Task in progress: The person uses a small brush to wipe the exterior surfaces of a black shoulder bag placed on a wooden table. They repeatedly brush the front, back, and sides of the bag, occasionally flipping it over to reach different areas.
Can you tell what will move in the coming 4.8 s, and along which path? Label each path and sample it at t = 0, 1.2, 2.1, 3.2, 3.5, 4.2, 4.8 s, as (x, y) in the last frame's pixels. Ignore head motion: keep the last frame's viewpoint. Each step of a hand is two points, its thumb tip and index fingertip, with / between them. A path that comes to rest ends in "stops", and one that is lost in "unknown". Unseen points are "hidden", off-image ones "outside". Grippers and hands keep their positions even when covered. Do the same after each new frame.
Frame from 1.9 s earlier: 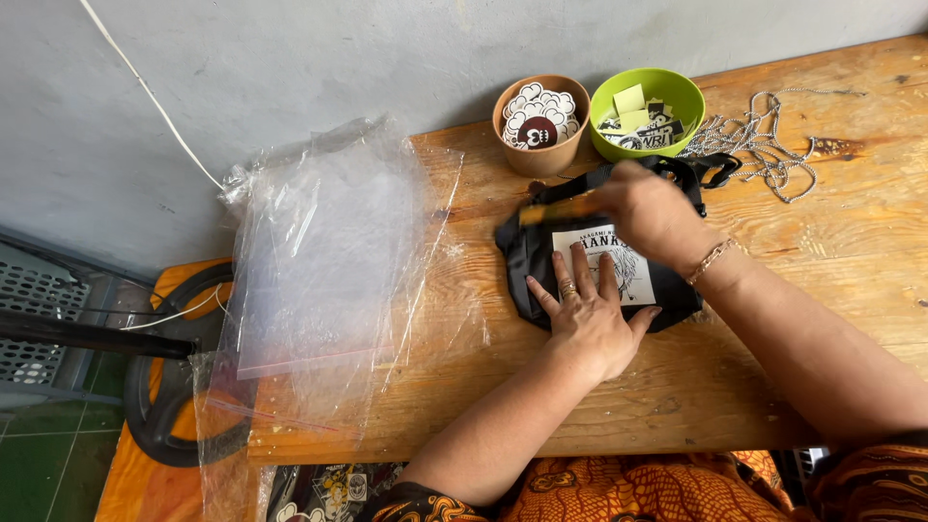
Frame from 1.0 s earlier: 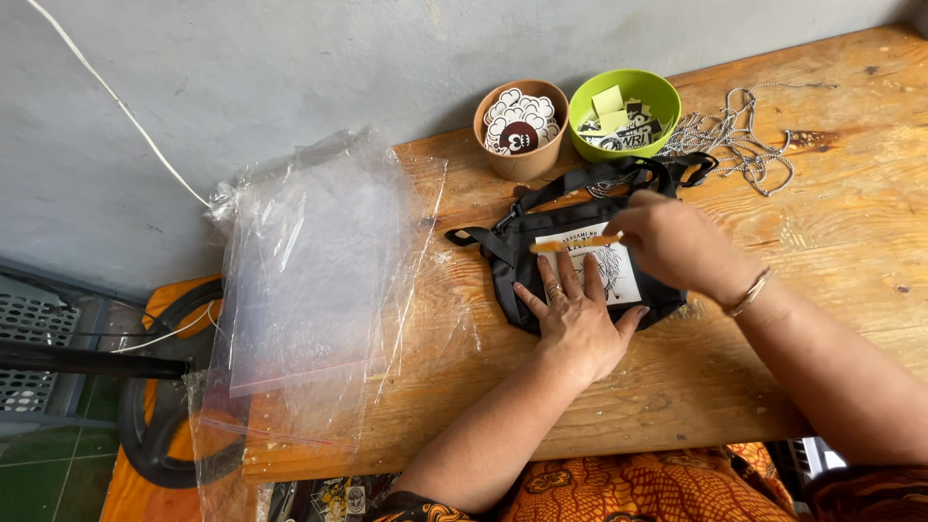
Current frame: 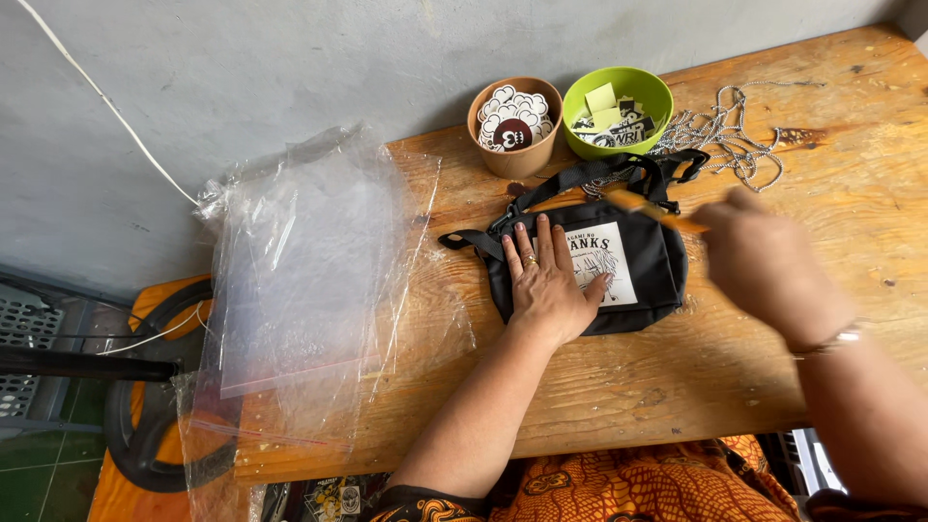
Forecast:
black shoulder bag with white patch: (586, 265) (583, 267) (583, 264) (588, 267) (614, 268) (612, 254) (604, 292)
orange toothbrush: (660, 215) (703, 266) (616, 298) (661, 215) (689, 176) (702, 135) (670, 233)
left hand: (605, 273)/(555, 227) (589, 269)/(558, 226) (581, 233)/(555, 227) (614, 265)/(566, 231) (664, 270)/(608, 225) (513, 233)/(528, 168) (523, 236)/(498, 222)
right hand: (715, 236)/(691, 219) (740, 261)/(722, 259) (636, 300)/(615, 296) (655, 255)/(706, 249) (671, 247)/(689, 250) (691, 170)/(686, 142) (676, 277)/(701, 234)

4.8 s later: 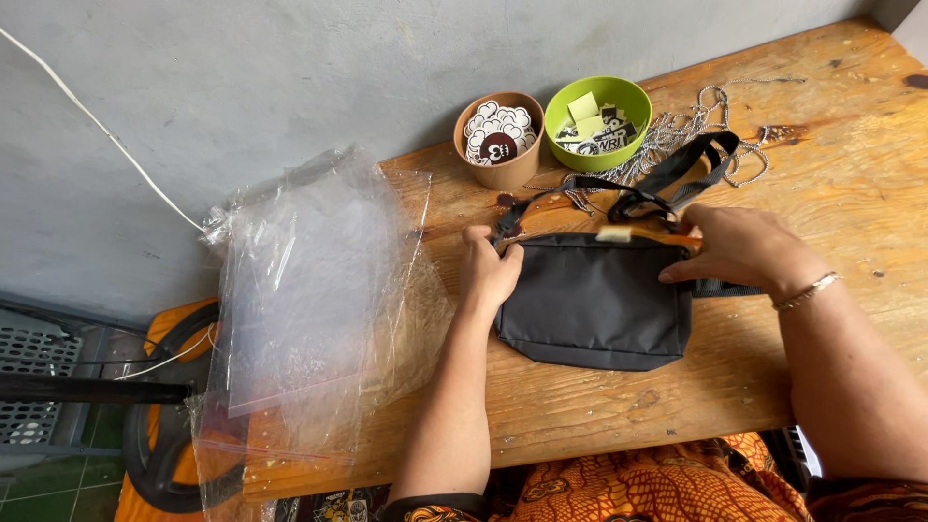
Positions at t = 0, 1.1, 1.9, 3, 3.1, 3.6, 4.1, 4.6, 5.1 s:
black shoulder bag with white patch: (594, 297) (587, 286) (592, 291) (594, 282) (592, 283) (587, 284) (580, 287) stops
orange toothbrush: (655, 236) (556, 247) (598, 249) (646, 217) (632, 221) (701, 205) (672, 221) (679, 283) (688, 271)
left hand: (512, 246)/(488, 234) (620, 304)/(594, 268) (631, 313)/(542, 243) (625, 288)/(551, 227) (620, 281)/(537, 218) (580, 266)/(546, 228) (567, 264)/(544, 229) (569, 269)/(539, 231) (567, 268)/(537, 232)
right hand: (663, 280)/(687, 236) (582, 249)/(573, 242) (617, 252)/(627, 248) (684, 227)/(670, 217) (665, 229)/(656, 221) (749, 214)/(729, 203) (702, 228)/(689, 222) (715, 277)/(698, 273) (728, 263)/(709, 263)

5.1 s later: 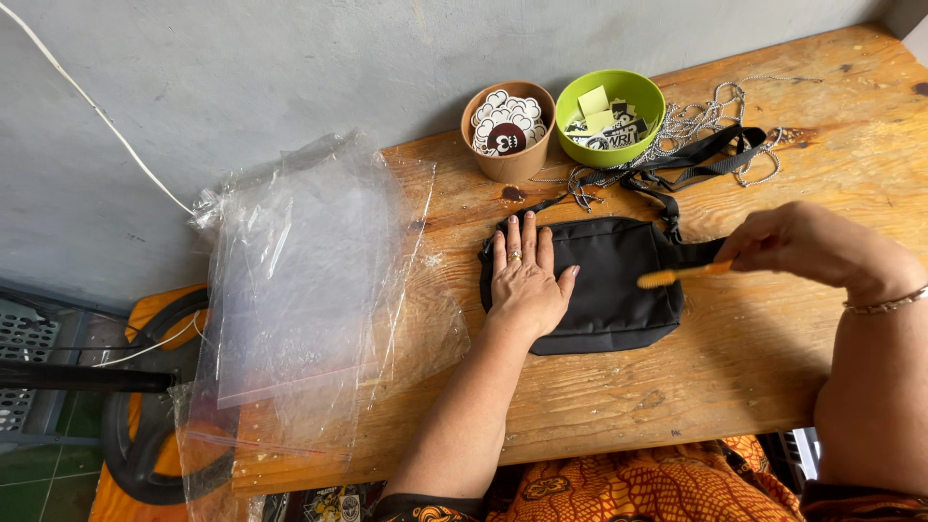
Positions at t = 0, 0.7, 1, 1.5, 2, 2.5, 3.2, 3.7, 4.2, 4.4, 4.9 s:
black shoulder bag with white patch: (584, 284) (582, 280) (580, 277) (583, 279) (588, 272) (584, 269) stops
orange toothbrush: (696, 271) (610, 270) (642, 307) (627, 305) (683, 227) (612, 230) (547, 215) (537, 218) (622, 239) (643, 226) (719, 289)
left hand: (574, 265)/(543, 227) (571, 237)/(540, 226) (582, 254)/(540, 223) (582, 261)/(540, 223) (628, 292)/(592, 238) (619, 289)/(604, 249) (622, 296)/(606, 251) (623, 292)/(609, 245) (631, 293)/(557, 229) (631, 292)/(552, 226) (609, 262)/(552, 225)
right hand: (738, 265)/(718, 263) (623, 269)/(615, 265) (669, 296)/(661, 303) (651, 297)/(642, 299) (721, 231)/(717, 226) (649, 233)/(642, 227) (569, 212)/(569, 206) (567, 218)/(561, 221) (652, 240)/(646, 235) (684, 231)/(674, 222) (760, 283)/(750, 278)

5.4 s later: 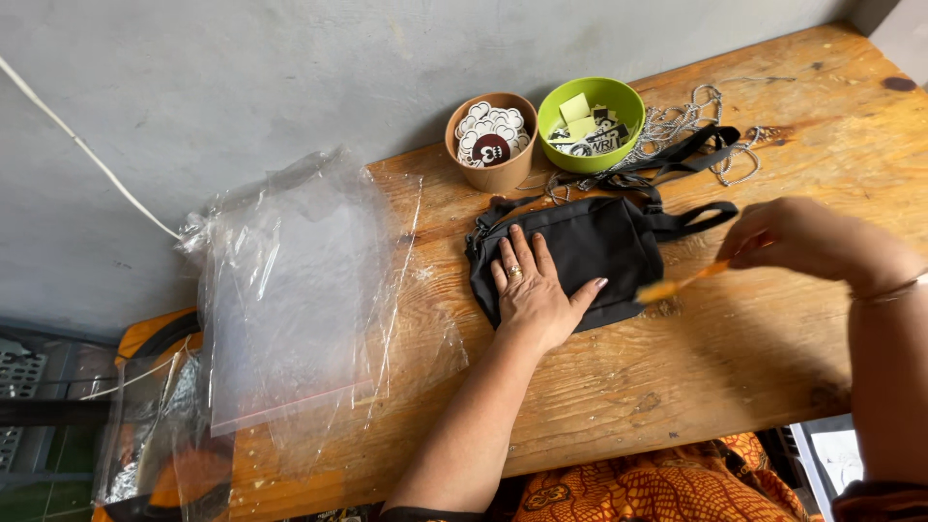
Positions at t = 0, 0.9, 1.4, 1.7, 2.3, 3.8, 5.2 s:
orange toothbrush: (696, 276) (661, 240) (668, 200) (606, 232) (588, 240) (620, 234) (682, 281)
left hand: (601, 279)/(534, 235) (606, 289)/(536, 236) (605, 290)/(537, 237) (609, 294)/(540, 240) (615, 298)/(538, 243) (616, 300)/(538, 243) (602, 278)/(549, 236)
right hand: (731, 267)/(722, 265) (694, 235)/(687, 232) (701, 203)/(709, 205) (634, 241)/(633, 235) (610, 244)/(613, 242) (650, 233)/(647, 232) (725, 276)/(723, 276)

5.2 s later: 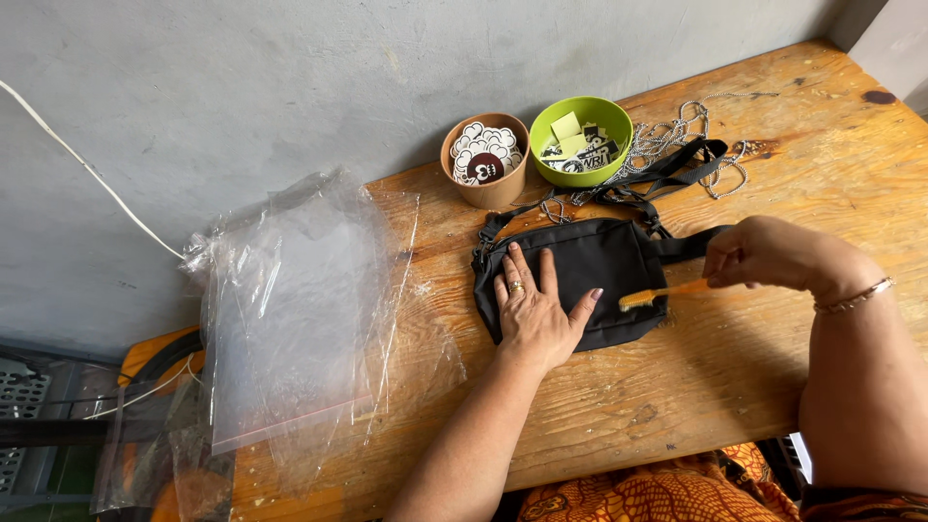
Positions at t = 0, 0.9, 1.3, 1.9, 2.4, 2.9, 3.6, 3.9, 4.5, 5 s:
black shoulder bag with white patch: (571, 284) (570, 284) (571, 284) (570, 282) (569, 283) (574, 288) (562, 322) (547, 309) (590, 290) (578, 305)
orange toothbrush: (676, 290) (664, 271) (665, 250) (681, 273) (625, 213) (634, 200) (604, 286) (751, 175) (662, 193) (643, 212)
left hand: (595, 289)/(542, 249) (590, 289)/(550, 250) (579, 269)/(544, 249) (575, 267)/(528, 257) (585, 275)/(533, 262) (595, 278)/(542, 258) (593, 301)/(566, 243) (522, 281)/(531, 239) (495, 236)/(500, 228) (570, 301)/(531, 273)
right hand: (718, 284)/(715, 285) (705, 263)/(700, 265) (704, 244)/(700, 246) (715, 265)/(711, 255) (625, 247)/(653, 222) (634, 245)/(638, 236) (602, 333)/(614, 323) (682, 220)/(678, 223) (645, 253)/(667, 245) (635, 258)/(654, 252)

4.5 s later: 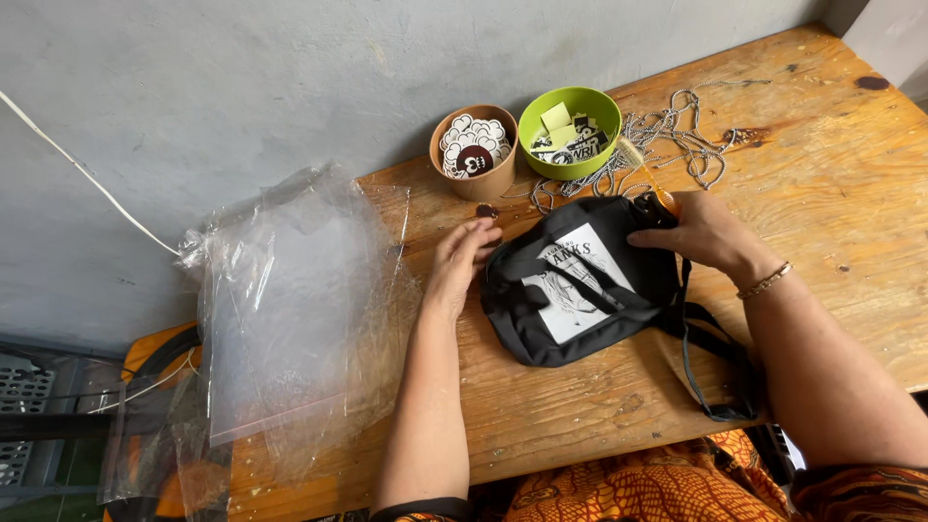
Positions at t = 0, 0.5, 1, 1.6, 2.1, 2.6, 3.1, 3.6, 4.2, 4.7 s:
black shoulder bag with white patch: (580, 281) (569, 296) (561, 291) (558, 297) (556, 301) (564, 304) stops
orange toothbrush: (652, 183) (634, 202) (576, 277) (588, 133) (566, 192) (534, 211) (594, 267) (644, 259) (650, 249) (663, 241)
left hand: (484, 229)/(490, 220) (558, 292)/(520, 264) (503, 244)/(497, 231) (571, 301)/(541, 248) (576, 285)/(552, 229) (581, 294)/(549, 264) (582, 301)/(525, 239) (581, 293)/(535, 235) (583, 293)/(522, 235) (581, 291)/(535, 241)
right hand: (636, 243)/(658, 235) (625, 248)/(645, 242) (605, 309)/(606, 273) (553, 163)/(550, 171) (566, 236)/(595, 205) (543, 239)/(528, 181) (615, 275)/(619, 268) (665, 264)/(674, 264) (670, 250)/(675, 249) (690, 245)/(690, 237)

